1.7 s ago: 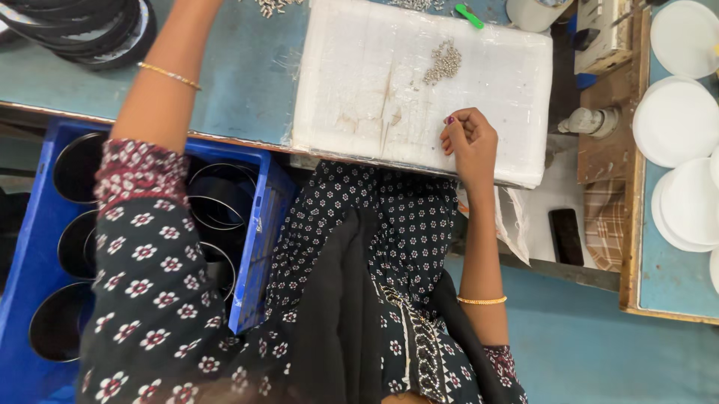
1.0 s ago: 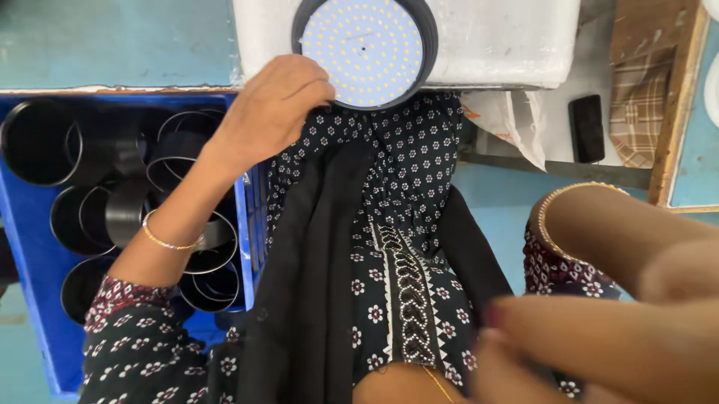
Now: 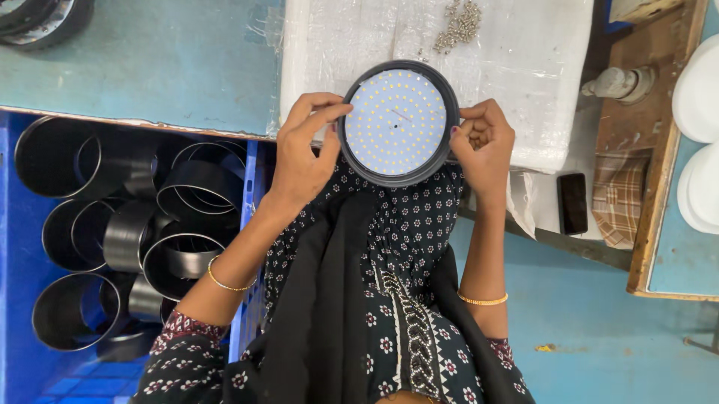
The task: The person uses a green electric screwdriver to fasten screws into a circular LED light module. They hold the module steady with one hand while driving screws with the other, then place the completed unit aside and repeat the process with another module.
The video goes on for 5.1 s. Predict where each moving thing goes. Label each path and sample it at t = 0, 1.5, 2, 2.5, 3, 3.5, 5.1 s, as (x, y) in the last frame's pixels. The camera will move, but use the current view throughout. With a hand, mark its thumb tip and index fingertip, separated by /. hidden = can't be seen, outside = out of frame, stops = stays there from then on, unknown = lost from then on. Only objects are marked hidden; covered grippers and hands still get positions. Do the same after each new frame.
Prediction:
left hand: (333, 128)/(347, 105) (383, 165)/(426, 99) (373, 160)/(433, 112) (366, 155)/(432, 127) (363, 152)/(435, 139) (363, 147)/(429, 145) unknown
right hand: (455, 127)/(462, 116) (456, 122)/(461, 122) (456, 125)/(462, 125) (458, 126)/(464, 127) (459, 129)/(465, 128) (459, 127)/(467, 128) outside

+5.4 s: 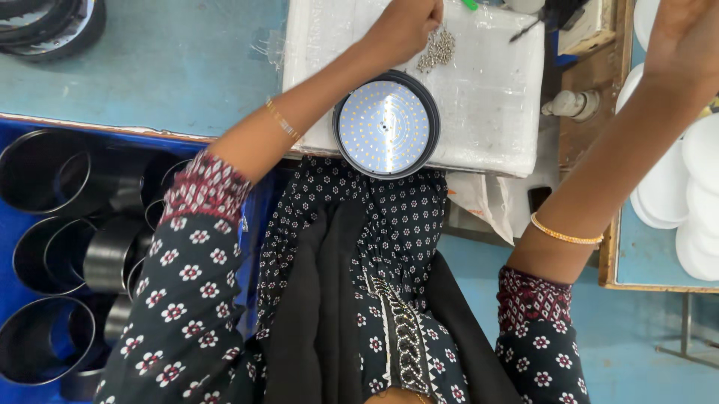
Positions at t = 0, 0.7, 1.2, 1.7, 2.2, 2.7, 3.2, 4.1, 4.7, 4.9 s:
round LED module in black housing: (386, 125) (386, 125) (386, 125) (386, 125) (404, 111) (416, 109) (426, 102) (433, 78) (421, 78) (421, 78)
green electric screwdriver: (565, 9) (591, 34) (579, 45) (586, 48) (609, 44) (603, 70) (599, 83) (595, 65) (608, 24) (590, 26)
small silver screw: hidden (445, 122) (444, 122) (445, 123) (450, 121) (448, 136) (447, 141) (448, 126) hidden hidden
left hand: (448, 22)/(451, 20) (441, 134)/(441, 130) (444, 134)/(443, 129) (446, 134)/(441, 131) (419, 144)/(435, 94) (407, 165)/(434, 106) (416, 165)/(441, 106) (415, 153)/(437, 95) (448, 52)/(436, 35) (442, 42)/(442, 34)
right hand: outside/(684, 1) outside/(576, 44) outside/(561, 66) outside/(570, 52) outside/(568, 53) (656, 110)/(551, 77) (637, 128)/(534, 87) (606, 105)/(526, 73) (632, 65)/(535, 51) (603, 64)/(514, 56)

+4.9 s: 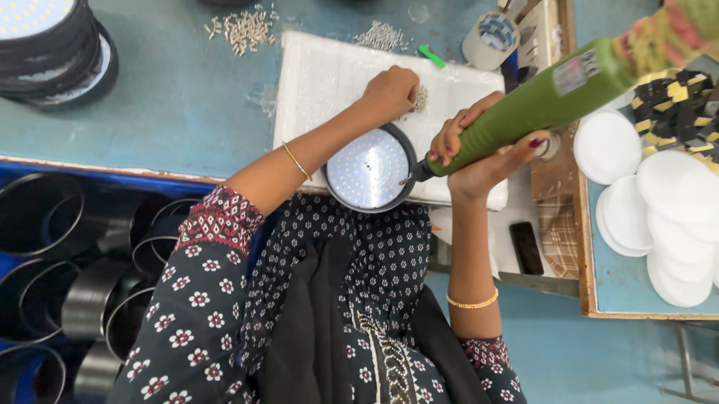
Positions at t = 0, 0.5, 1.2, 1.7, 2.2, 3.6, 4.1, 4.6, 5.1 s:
green electric screwdriver: (534, 107) (506, 102) (550, 86) (532, 91) (519, 97) (454, 73) (523, 61) (530, 74) (519, 87)
small silver screw: hidden hidden hidden hidden hidden hidden hidden (398, 109) (409, 154)
left hand: (412, 107)/(411, 100) (402, 91)/(405, 90) (393, 191)/(378, 184) (388, 191)/(386, 185) (388, 192)/(377, 186) (369, 195)/(365, 158) (399, 94)/(396, 85) (398, 112)/(400, 105) (406, 170)/(399, 163)
right hand: (548, 141)/(471, 128) (518, 135)/(451, 121) (575, 128)/(479, 108) (565, 135)/(463, 116) (557, 140)/(461, 118) (483, 82)/(422, 82) (568, 82)/(479, 74) (598, 91)/(499, 83) (630, 114)/(512, 115)

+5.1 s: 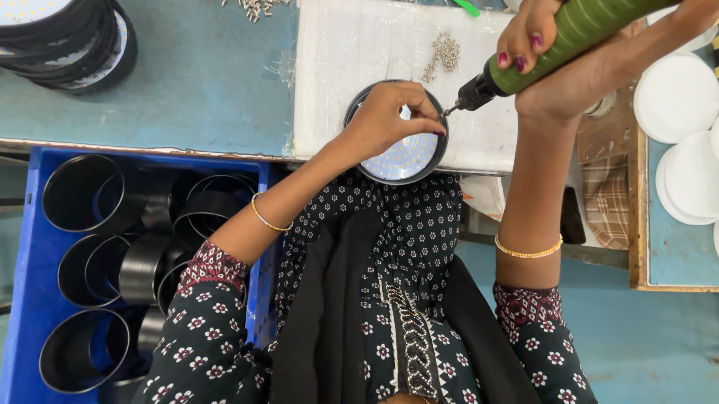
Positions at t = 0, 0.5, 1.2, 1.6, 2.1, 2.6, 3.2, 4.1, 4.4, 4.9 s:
round LED module in black housing: (395, 132) (395, 132) (406, 132) stops
green electric screwdriver: (567, 31) (555, 34) (451, 10) (449, 13) (449, 11) (453, 5) (446, 10) (462, 8) stops
small silver screw: (442, 116) (435, 114) (385, 100) (384, 100) (382, 100) (384, 98) (382, 98) (390, 99) (392, 100) (386, 99)
left hand: (438, 132)/(430, 126) (437, 131)/(423, 124) (369, 112)/(369, 101) (373, 111)/(377, 101) (373, 110)/(377, 99) (375, 108)/(379, 97) (374, 109)/(378, 98) (423, 192)/(402, 134) (416, 188)/(403, 134) (418, 187)/(404, 134)
right hand: (702, 52)/(558, 64) (701, 46)/(553, 48) outside/(429, 7) (500, 4)/(423, 18) (495, 10)/(421, 21) (502, 9)/(424, 18) (487, 22)/(414, 24) outside/(434, 16) (524, 0)/(435, 18) (517, 3)/(430, 19)

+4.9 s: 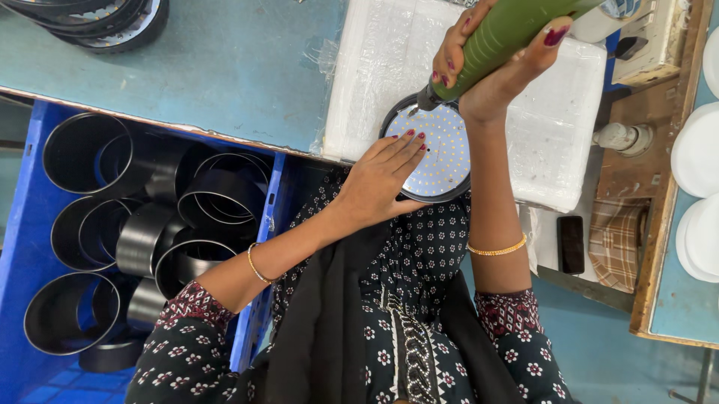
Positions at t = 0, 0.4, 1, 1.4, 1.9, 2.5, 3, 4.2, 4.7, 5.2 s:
green electric screwdriver: (503, 34) (502, 38) (488, 36) (461, 37) (471, 35) (649, 39) (633, 48) (628, 69) (589, 75) (518, 86)
small silver screw: hidden hidden hidden hidden hidden hidden hidden (444, 128) (434, 133) (393, 172)
left hand: (426, 202)/(421, 147) (429, 203)/(424, 147) (427, 199)/(423, 145) (415, 196)/(422, 147) (417, 199)/(419, 143) (473, 77)/(469, 73) (465, 74)/(461, 71) (439, 134)/(431, 104) (424, 132)/(419, 87) (406, 96)/(410, 88)
right hand: (566, 42)/(470, 38) (564, 43)/(471, 39) (540, 36)/(456, 38) (499, 34)/(435, 43) (539, 26)/(455, 30) outside/(614, 45) outside/(598, 52) outside/(589, 56) (680, 114)/(544, 66) (531, 136)/(447, 111)

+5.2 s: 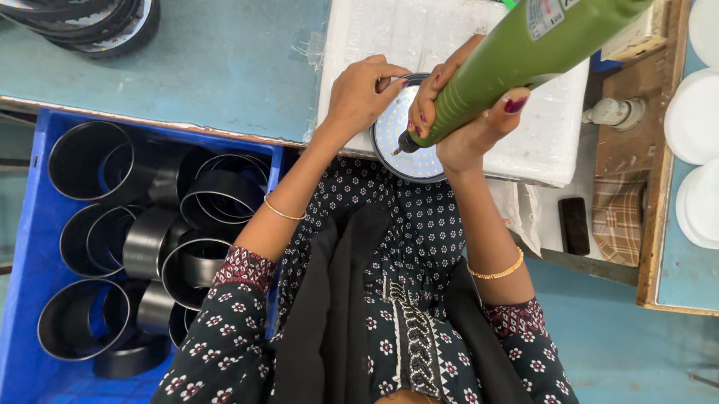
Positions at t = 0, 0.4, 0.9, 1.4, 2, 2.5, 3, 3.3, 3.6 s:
round LED module in black housing: (421, 128) (421, 129) (417, 130) (406, 121) (405, 114) stops
green electric screwdriver: (517, 54) (504, 58) (511, 61) (610, 61) (569, 44) (576, 44) (587, 50) (561, 50) (573, 56)
left hand: (404, 83)/(409, 75) (402, 84)/(408, 74) (398, 87)/(401, 75) (361, 99)/(356, 98) (368, 138)/(352, 157) (409, 120)/(401, 122) (420, 137)/(419, 125) (416, 130)/(419, 115) (418, 138)/(419, 123)
right hand: (533, 101)/(446, 89) (511, 110)/(437, 84) (543, 91)/(453, 73) (710, 102)/(555, 77) (604, 73)/(512, 60) (604, 81)/(512, 65) (645, 80)/(533, 60) (601, 80)/(509, 64) (599, 85)/(511, 68)

